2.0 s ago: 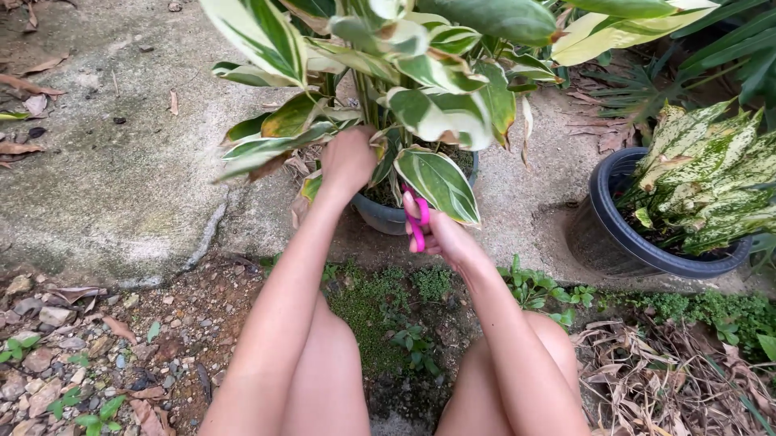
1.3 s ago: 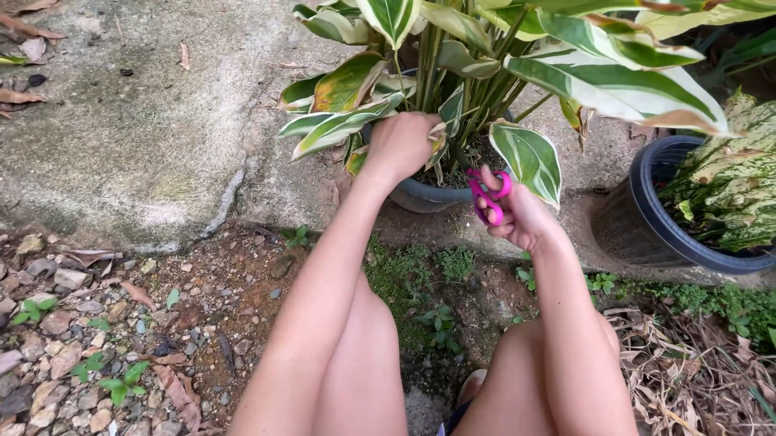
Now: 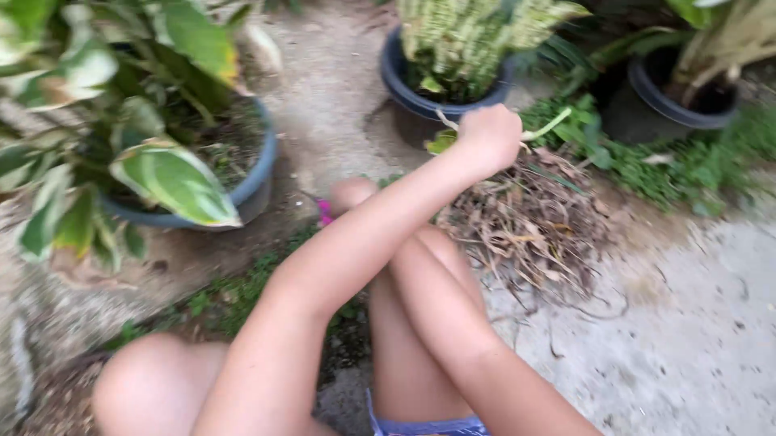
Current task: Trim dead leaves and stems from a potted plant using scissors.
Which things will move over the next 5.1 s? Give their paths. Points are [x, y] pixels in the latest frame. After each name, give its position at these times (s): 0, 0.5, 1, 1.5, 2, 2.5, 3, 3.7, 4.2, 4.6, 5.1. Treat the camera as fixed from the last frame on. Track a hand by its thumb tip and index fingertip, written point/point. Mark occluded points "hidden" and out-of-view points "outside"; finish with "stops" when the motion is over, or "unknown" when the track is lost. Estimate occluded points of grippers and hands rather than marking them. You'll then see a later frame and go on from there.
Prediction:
pink-handled scissors: [324, 211] [288, 207] [263, 160] [250, 231] [248, 209] [239, 215] [245, 217] [245, 208] [219, 228] [164, 234] [213, 206]
narrow yellow-green leaf with stem: [446, 139] [488, 233] stops
variegated leaf with dry brown tip: [78, 236] [78, 236] [78, 236] [78, 236] [113, 246] [113, 248] [131, 251] [535, 182] [538, 220] stops
pair of dark green and yellowed leaves: outside outside outside outside outside outside outside outside outside outside [30, 182]
left hand: [507, 144]/[503, 141] [469, 133]/[467, 109] [238, 226]/[221, 210] [14, 315]/[18, 322] [154, 197]/[149, 187] [143, 219]/[144, 205] [130, 242]/[155, 229] [519, 140]/[522, 103] [130, 215]/[133, 202] [55, 159]/[7, 170] [61, 206]/[44, 195]
right hand: [317, 228]/[339, 221] [294, 229]/[320, 206] [248, 178]/[279, 192] [246, 256]/[278, 241] [233, 217]/[265, 221] [215, 202]/[253, 226] [223, 211]/[251, 225] [245, 229]/[272, 231] [210, 248]/[249, 240] [148, 251]/[196, 250] [198, 192]/[230, 224]

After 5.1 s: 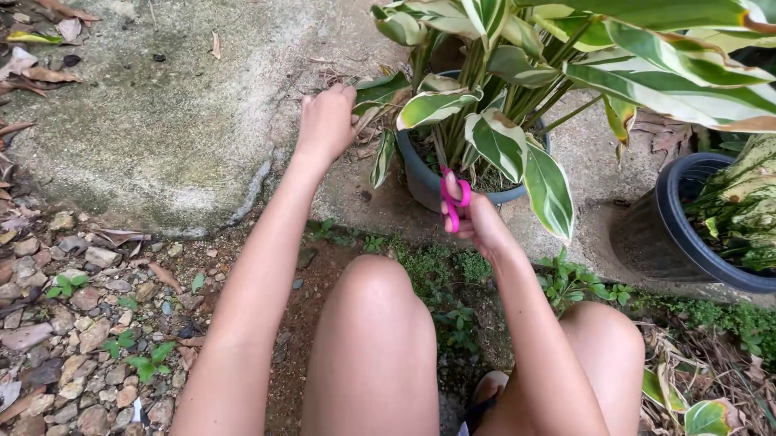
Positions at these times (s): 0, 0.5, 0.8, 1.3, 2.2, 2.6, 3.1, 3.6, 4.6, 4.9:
pink-handled scissors: [450, 190] [448, 181] [446, 178] [419, 165] [415, 152] [428, 195] [421, 258] [485, 231] [518, 182] [516, 174]
pair of dark green and yellowed leaves: [375, 99] [366, 126] [358, 128] [335, 120] [339, 113] [319, 168] [532, 274] [765, 390] stops
left hand: [352, 118]/[350, 105] [350, 144]/[350, 145] [341, 142]/[339, 146] [321, 131]/[314, 128] [326, 125]/[318, 119] [312, 170]/[313, 168] [628, 279]/[626, 281] [624, 271]/[623, 257] [469, 159]/[474, 152] [448, 133]/[455, 125]
right hand: [453, 175]/[446, 210] [448, 160]/[444, 192] [443, 167]/[445, 194] [422, 141]/[420, 187] [403, 133]/[410, 162] [410, 185]/[428, 213] [438, 271]/[443, 274] [494, 258]/[507, 263] [506, 185]/[521, 208] [501, 189]/[532, 200]

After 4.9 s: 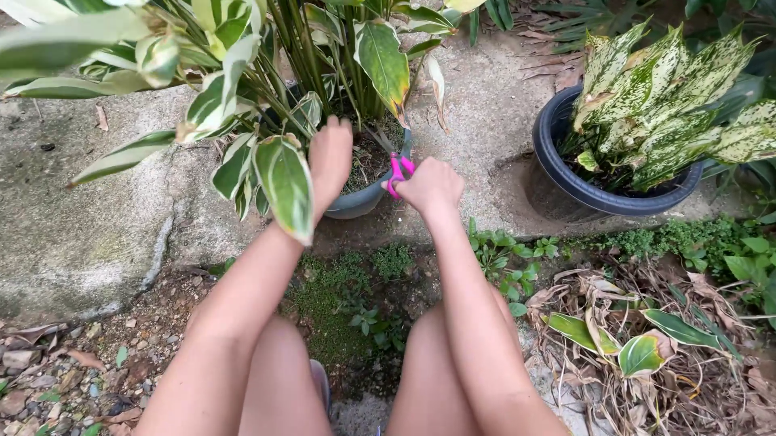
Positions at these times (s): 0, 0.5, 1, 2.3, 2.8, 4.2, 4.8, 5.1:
pink-handled scissors: [396, 167] [400, 168] [405, 171] [407, 184] [426, 173] [420, 143] [430, 188] [417, 185]
pale withered leaf: [435, 85] [435, 85] [435, 85] [435, 85] [435, 85] [364, 129] [419, 134] [651, 273]
left hand: [335, 141]/[340, 131] [356, 124]/[352, 119] [340, 122]/[339, 114] [382, 141]/[379, 143] [560, 144]/[563, 150] [367, 118]/[369, 97] [422, 153]/[425, 126] [637, 288]/[667, 255]
right hand: [384, 187]/[423, 188] [395, 185]/[429, 189] [397, 190]/[426, 189] [399, 199]/[429, 197] [418, 192]/[448, 197] [414, 136]/[423, 163] [411, 164]/[425, 189] [406, 197]/[422, 202]

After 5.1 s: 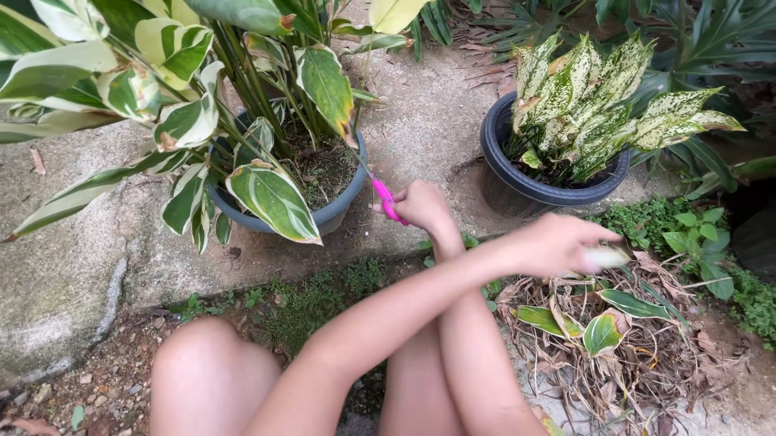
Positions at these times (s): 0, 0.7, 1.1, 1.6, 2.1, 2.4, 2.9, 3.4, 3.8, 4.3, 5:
pink-handled scissors: [384, 196] [367, 188] [358, 190] [359, 190] [362, 192] [369, 187] [367, 186] [373, 184] [373, 192] [386, 162] [335, 159]
pale withered leaf: [605, 257] [588, 308] stops
left hand: [595, 272]/[617, 239] [265, 189]/[262, 168] [292, 184]/[276, 171] [285, 175]/[276, 155] [282, 184]/[280, 161] [276, 184]/[282, 168] [300, 156]/[299, 156] [292, 151]/[295, 152] [469, 172]/[487, 159] [356, 139]/[372, 98] [300, 96]/[287, 93]
right hand: [375, 209]/[391, 213] [359, 209]/[385, 204] [351, 213]/[376, 204] [353, 215]/[380, 208] [354, 214]/[380, 207] [358, 210]/[385, 207] [357, 207]/[383, 196] [361, 204]/[392, 205] [365, 212]/[395, 211] [373, 184]/[398, 189] [324, 175]/[356, 174]

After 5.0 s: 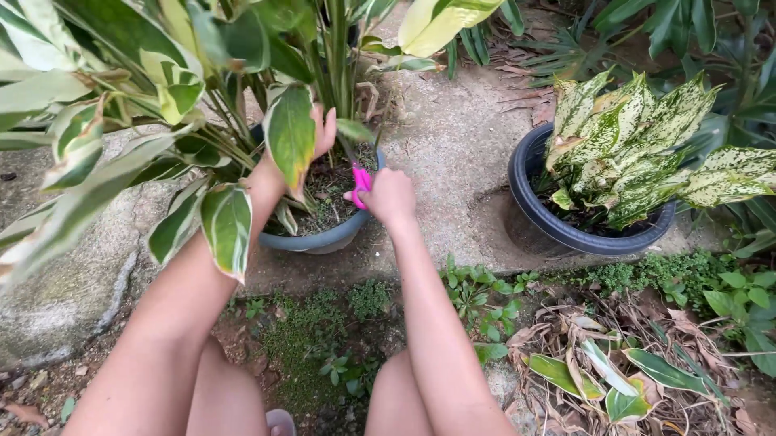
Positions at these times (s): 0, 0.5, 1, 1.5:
pink-handled scissors: [360, 179] [374, 186] [384, 189] [396, 181]
left hand: [330, 114]/[317, 111] [353, 108]/[354, 82] [381, 89]/[367, 92] [363, 134]/[369, 125]
right hand: [347, 196]/[379, 196] [359, 202]/[390, 206] [371, 204]/[403, 207] [379, 194]/[404, 209]

